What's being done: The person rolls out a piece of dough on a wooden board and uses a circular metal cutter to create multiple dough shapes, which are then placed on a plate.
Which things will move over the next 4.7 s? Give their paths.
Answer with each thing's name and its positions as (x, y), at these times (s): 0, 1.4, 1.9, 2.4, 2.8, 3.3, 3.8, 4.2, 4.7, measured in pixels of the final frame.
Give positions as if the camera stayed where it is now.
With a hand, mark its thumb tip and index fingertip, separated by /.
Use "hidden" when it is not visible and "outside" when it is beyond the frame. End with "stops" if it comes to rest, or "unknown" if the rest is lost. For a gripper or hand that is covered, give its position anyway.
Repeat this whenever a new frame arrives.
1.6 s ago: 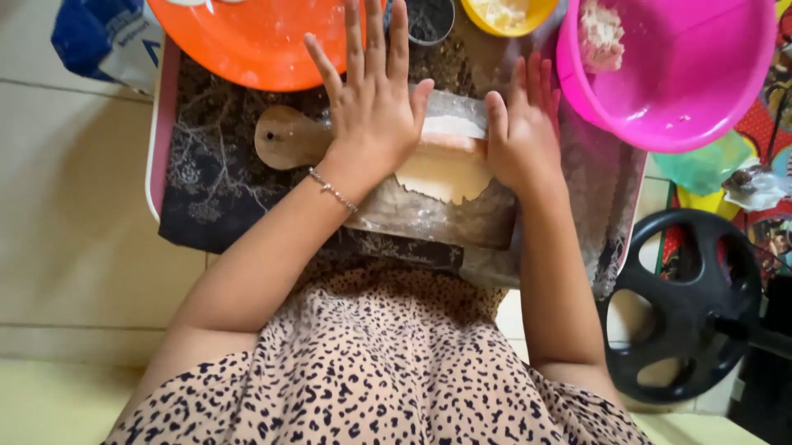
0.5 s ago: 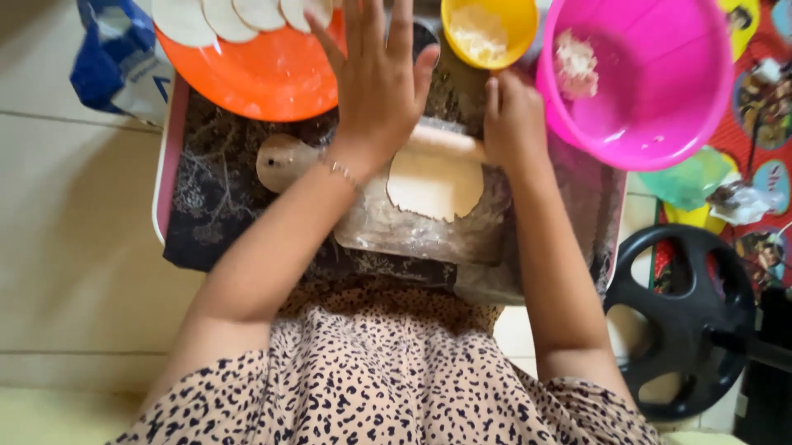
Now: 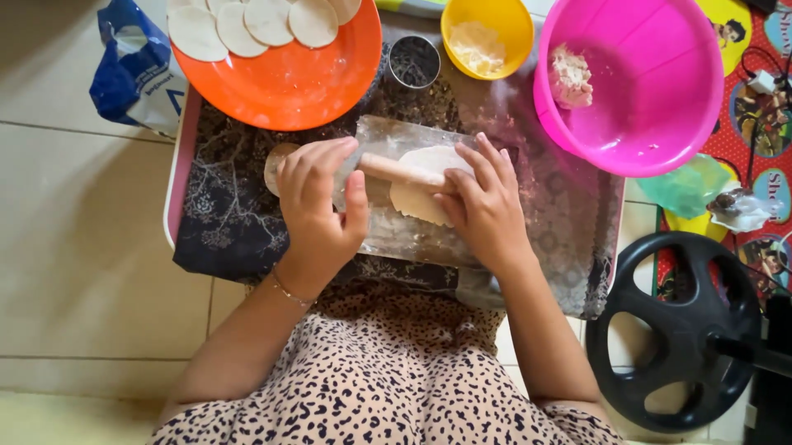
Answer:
wooden rolling pin: (421, 177) (555, 189) (553, 190) (456, 190) (451, 194) (454, 197) (448, 205) (451, 211) (450, 220)
flattened sheet of dough: (433, 185) (454, 184) (460, 188) (452, 191) stops
left hand: (360, 172)/(358, 138) (471, 150)/(484, 150) (456, 219)/(463, 218) (425, 200)/(426, 185) (458, 136)/(445, 77) (449, 146)/(430, 82) (444, 151)/(426, 87) (443, 166)/(425, 103) (444, 181)/(422, 114)
right hand: (435, 194)/(447, 171) (551, 220)/(571, 211) (550, 221)/(567, 212) (469, 208)/(483, 189) (486, 166)/(496, 142) (489, 173)/(512, 135) (490, 177)/(514, 140) (489, 187)/(512, 153) (487, 199)/(509, 162)

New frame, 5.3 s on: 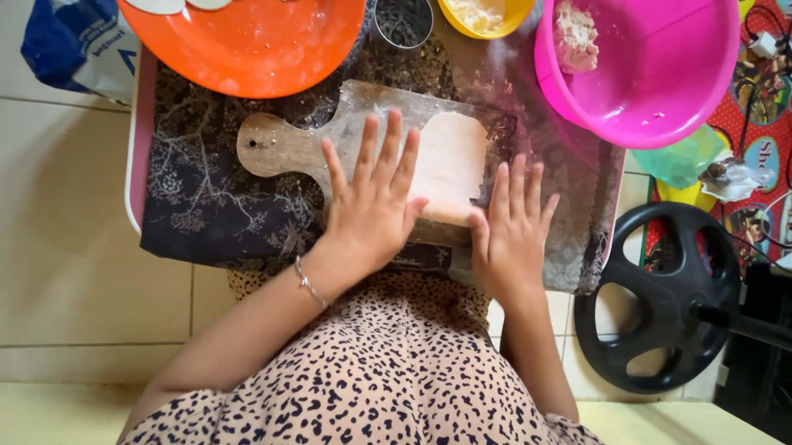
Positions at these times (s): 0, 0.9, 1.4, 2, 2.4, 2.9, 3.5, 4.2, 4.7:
wooden rolling pin: (439, 211) (439, 225) (444, 170) (448, 207) (451, 176) (449, 188) (450, 186) (451, 173) (445, 199)
left hand: (426, 194)/(411, 127) (421, 228)/(409, 163) (435, 112)/(405, 38) (423, 188)/(408, 119) (421, 118)/(403, 42) (421, 152)/(408, 77) (421, 151)/(405, 76) (423, 123)/(401, 46) (420, 176)/(411, 106)
right hand: (474, 210)/(505, 165) (470, 234)/(499, 186) (484, 120)/(509, 78) (496, 189)/(521, 143) (502, 129)/(520, 90) (493, 161)/(516, 114) (492, 159)/(514, 110) (499, 134)/(519, 88) (488, 187)/(512, 140)

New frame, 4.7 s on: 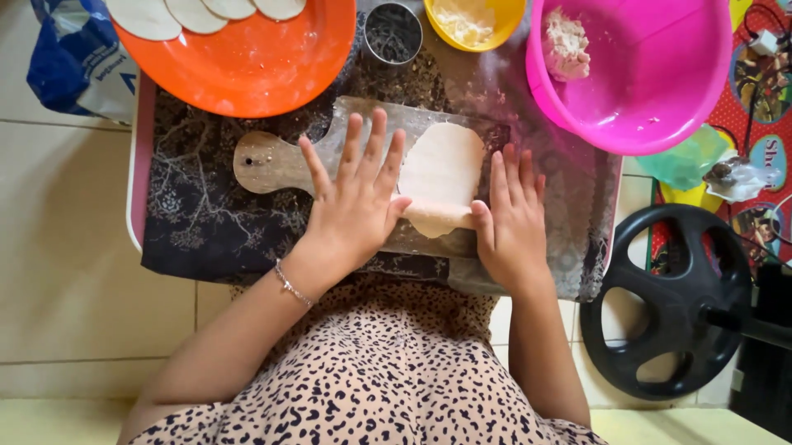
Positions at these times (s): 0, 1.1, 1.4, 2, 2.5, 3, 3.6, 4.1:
wooden rolling pin: (436, 215) (425, 245) (494, 215) (575, 215) (584, 210) (578, 209) stops
flattened sheet of dough: (441, 178) (441, 178) (441, 178) (435, 194) (436, 192) (445, 214) (470, 253) (426, 112)
left hand: (411, 193)/(399, 127) (392, 226)/(396, 164) (442, 149)/(452, 104) (459, 140)/(462, 137) (455, 127)/(467, 124) (458, 183)/(452, 184) (459, 245)/(436, 250) (420, 146)/(410, 165)
right hand: (477, 202)/(499, 155) (451, 263)/(465, 230) (522, 260)/(539, 238) (572, 253)/(597, 239) (580, 249)/(601, 236) (579, 251)/(598, 235) (582, 258)/(594, 238) (581, 259)/(596, 239)

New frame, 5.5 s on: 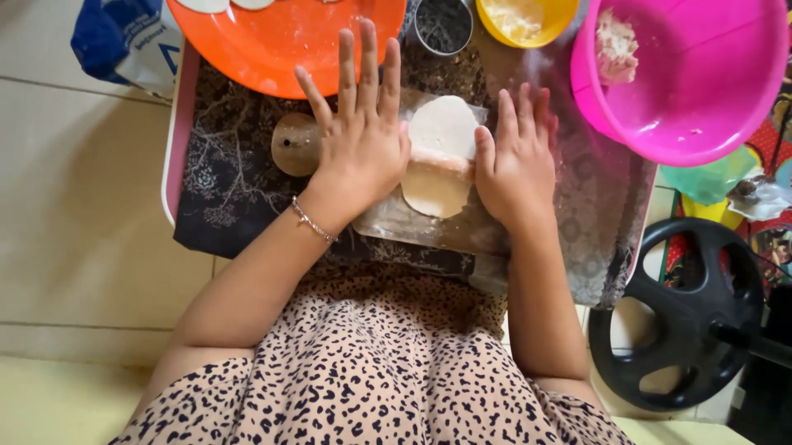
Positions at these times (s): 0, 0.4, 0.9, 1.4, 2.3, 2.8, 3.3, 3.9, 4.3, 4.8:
wooden rolling pin: (439, 161) (434, 185) (429, 202) (423, 213) (434, 164) (435, 174) (427, 201) (438, 129) (453, 168) (456, 161)
left hand: (395, 121)/(388, 38) (402, 174)/(397, 103) (403, 200)/(392, 139) (398, 224)/(389, 164) (415, 133)/(382, 59) (414, 148)/(381, 73) (410, 209)/(383, 139) (435, 66)/outside (423, 84)/(426, 56) (452, 76)/(454, 66)
right hand: (482, 128)/(507, 94) (475, 176)/(502, 134) (467, 203)/(492, 158) (462, 229)/(490, 181) (474, 127)/(509, 80) (468, 148)/(507, 96) (451, 208)/(492, 151) (447, 153)/(466, 111) (473, 175)/(483, 151) (431, 201)/(470, 186)

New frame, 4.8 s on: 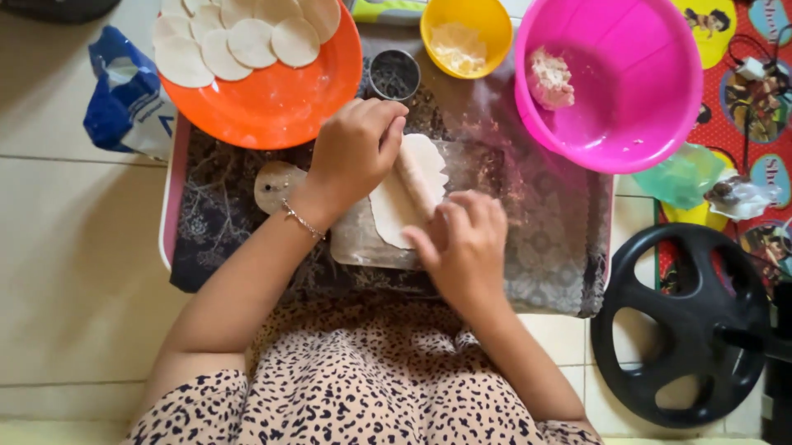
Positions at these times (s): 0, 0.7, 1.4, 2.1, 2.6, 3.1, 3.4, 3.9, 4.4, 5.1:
wooden rolling pin: (421, 192) (533, 196) stops
flattened sheet of dough: (407, 192) (415, 206) (424, 221) (402, 214) (409, 195) (415, 201) (413, 201) (410, 207) (410, 207) (406, 202)
round metal cutter: (394, 75) (394, 75) (394, 75) (394, 75) (394, 75) (394, 75) (394, 75) (394, 75) (394, 75) (391, 129)
left hand: (403, 121)/(405, 113) (436, 157)/(447, 141) (422, 192)/(424, 201) (382, 193)/(389, 182) (367, 174)/(364, 151) (403, 237)/(392, 184) (404, 204)/(396, 159) (386, 182)/(387, 172) (389, 171)/(397, 145) (374, 165)/(359, 150)
right hand: (406, 230)/(439, 212) (522, 227)/(546, 216) (522, 219)/(545, 210) (441, 223)/(440, 223) (450, 194)/(458, 184) (455, 191)/(457, 186) (453, 193)/(455, 187) (456, 196)/(457, 189) (459, 197)/(460, 190) (473, 206)/(479, 190)

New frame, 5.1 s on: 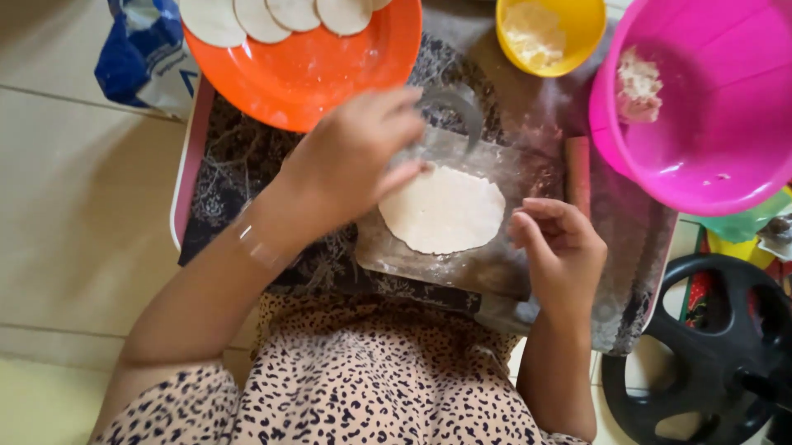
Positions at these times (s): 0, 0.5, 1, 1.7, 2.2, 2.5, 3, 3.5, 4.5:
round metal cutter: (445, 124) (421, 203) (418, 201) (411, 200) (407, 203) hidden hidden hidden (411, 205)
left hand: (417, 162)/(406, 143) (389, 231)/(397, 195) (385, 230)/(405, 161) (386, 207)/(395, 175) (342, 189)/(342, 160) (333, 187)/(338, 163) (328, 182)/(335, 162) (324, 185)/(332, 167) (326, 184)/(329, 167)
right hand: (518, 221)/(527, 204) (436, 238)/(447, 187) (428, 234)/(448, 185) (478, 208)/(477, 176) (376, 237)/(384, 171) (361, 195)/(370, 135) (382, 193)/(369, 127) (362, 189)/(373, 129) (389, 210)/(397, 176)

